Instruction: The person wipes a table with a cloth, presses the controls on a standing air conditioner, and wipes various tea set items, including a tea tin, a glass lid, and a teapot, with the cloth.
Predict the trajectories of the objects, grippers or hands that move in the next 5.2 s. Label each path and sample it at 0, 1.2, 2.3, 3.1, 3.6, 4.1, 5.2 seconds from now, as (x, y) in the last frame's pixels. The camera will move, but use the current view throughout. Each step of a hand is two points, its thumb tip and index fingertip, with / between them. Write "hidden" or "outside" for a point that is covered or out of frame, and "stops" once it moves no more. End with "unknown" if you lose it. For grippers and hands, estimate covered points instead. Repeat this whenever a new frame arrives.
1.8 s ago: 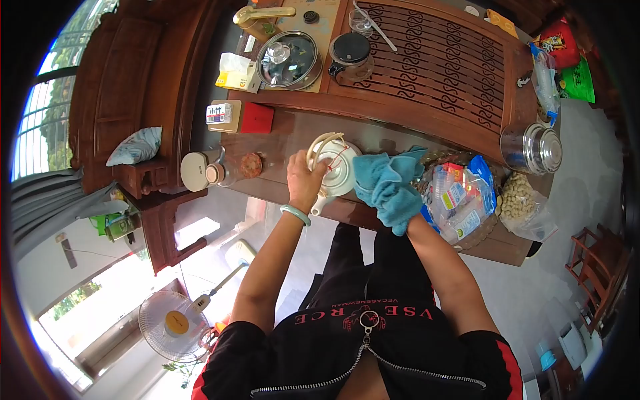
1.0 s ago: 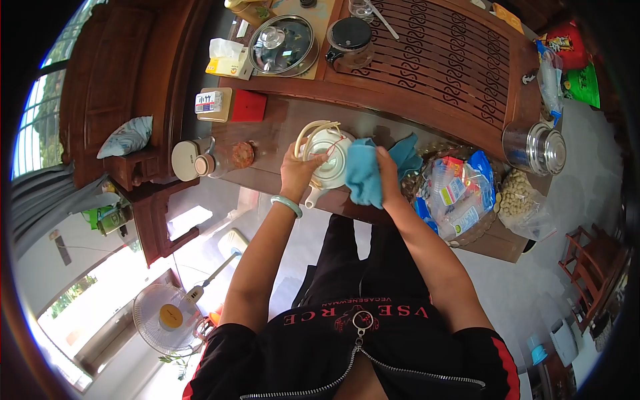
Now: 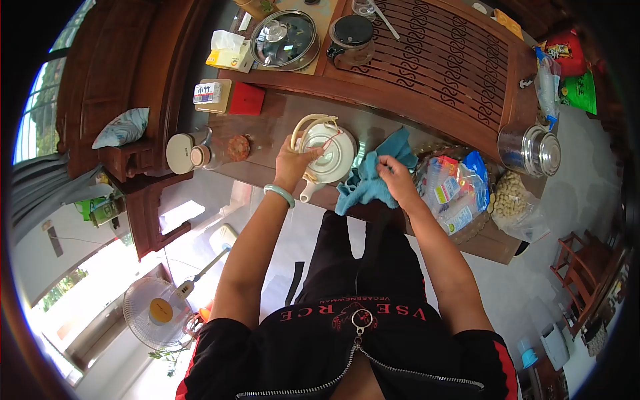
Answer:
white ceramic teapot: (327, 153) (319, 150) (324, 147) (321, 147) (319, 156) (313, 164) (315, 159)
teal cloth: (374, 176) (375, 147) (362, 152) (385, 150) (377, 144) (363, 134) (364, 130)
left hand: (321, 149)/(307, 136) (323, 150)/(306, 134) (319, 148)/(293, 129) (336, 153)/(335, 143) (301, 183)/(311, 177) (306, 176)/(283, 154) (303, 181)/(282, 155)
right hand: (375, 167)/(374, 166) (335, 146)/(329, 129) (353, 133)/(348, 128) (407, 129)/(397, 127) (400, 120)/(382, 115) (312, 151)/(313, 142) (334, 129)/(324, 135)

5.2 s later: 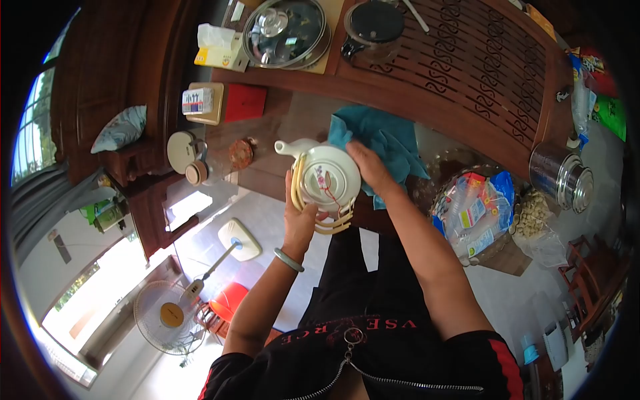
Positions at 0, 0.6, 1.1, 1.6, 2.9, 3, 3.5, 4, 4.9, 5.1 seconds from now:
white ceramic teapot: (327, 178) (329, 176) (327, 177) (327, 178) (323, 186) (323, 189) (313, 182) (309, 183) (312, 187) (320, 186)
teal cloth: (385, 143) (390, 158) (387, 158) (392, 159) (306, 122) (317, 121) (312, 131) (324, 117) (390, 168) (391, 169)
left hand: (314, 206)/(289, 173) (315, 207)/(295, 172) (315, 206)/(296, 171) (316, 206)/(298, 173) (311, 203)/(287, 175) (310, 203)/(287, 175) (308, 201)/(286, 173) (306, 198)/(289, 168) (303, 222)/(314, 208) (303, 210)/(303, 208)
right hand: (349, 143)/(338, 146) (366, 160)/(356, 149) (356, 169)/(354, 151) (359, 164)/(355, 157) (283, 160)/(276, 154) (287, 156)/(285, 154) (283, 124)/(288, 126) (288, 105)/(286, 103) (393, 187)/(400, 180) (394, 193)/(399, 186)

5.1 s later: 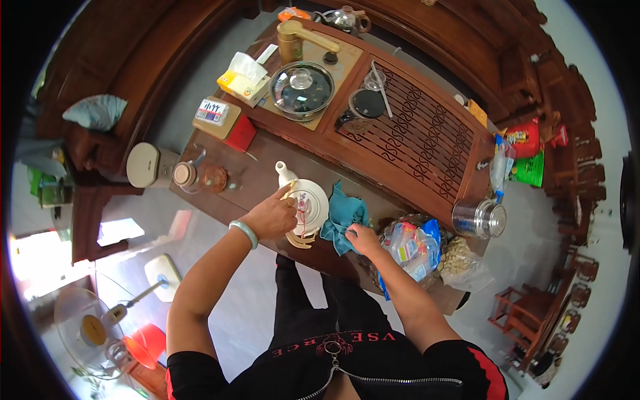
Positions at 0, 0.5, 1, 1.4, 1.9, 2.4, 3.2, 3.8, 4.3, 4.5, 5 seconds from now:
white ceramic teapot: (304, 207) (310, 201) (384, 183) (372, 197) (300, 251) (279, 255) (260, 255) (318, 221) (389, 172) (392, 149) (394, 138)
teal cloth: (344, 216) (347, 219) (347, 229) stops
stainless steel canister: (479, 218) (479, 218) (479, 218) (479, 218) (466, 206) (292, 161) (255, 146) stops
left hand: (286, 225)/(285, 224) (338, 218)/(327, 211) (420, 209)/(418, 200) (409, 231)/(403, 220) (315, 278)/(306, 269) (276, 289)/(272, 280) (256, 280)/(251, 276) (341, 257)/(334, 247) (419, 186)/(415, 179) (423, 151)/(423, 144) (437, 128)/(432, 124)
right hand: (346, 233)/(349, 230) (334, 258)/(334, 255) (334, 255)/(332, 242) (497, 240)/(512, 229) (476, 212)/(495, 187) (295, 177)/(286, 136) (250, 168)/(250, 123) (367, 255)/(364, 249) (397, 257)/(395, 252) (398, 262)/(397, 257) (423, 269)/(422, 263)

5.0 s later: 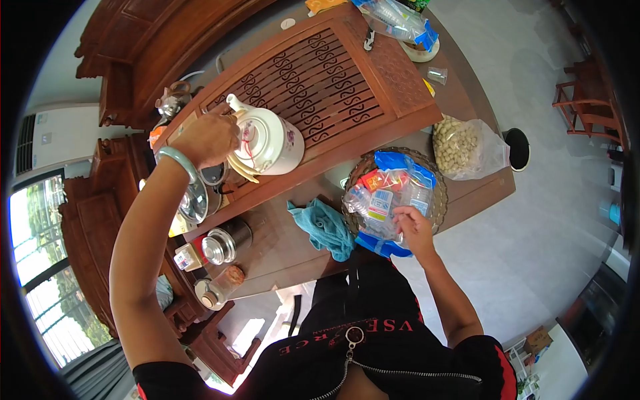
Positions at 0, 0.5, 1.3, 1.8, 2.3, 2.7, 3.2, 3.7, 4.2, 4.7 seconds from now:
round dish with bagged plastic cups: (394, 200) (394, 200) (340, 246) (281, 248) stops
crumpled white tissue: hidden hidden hidden (365, 224) (365, 224) (376, 207) (285, 299) (280, 381) outside (487, 244)
left hand: (227, 144)/(223, 147) (252, 180)/(273, 162) (282, 278)/(296, 269) (265, 285)/(270, 275) (270, 287)/(278, 279) (305, 305)/(310, 301) (300, 303)/(304, 296) (313, 318)/(316, 312) (339, 310)/(338, 303) (423, 288)/(422, 279)
right hand: (401, 217)/(395, 213) (425, 229)/(435, 211) (381, 262)/(379, 231) (315, 260)/(314, 235) (346, 240)/(347, 239) (373, 213)/(378, 206) (288, 301)/(282, 278) outside outside (486, 245)/(487, 233)

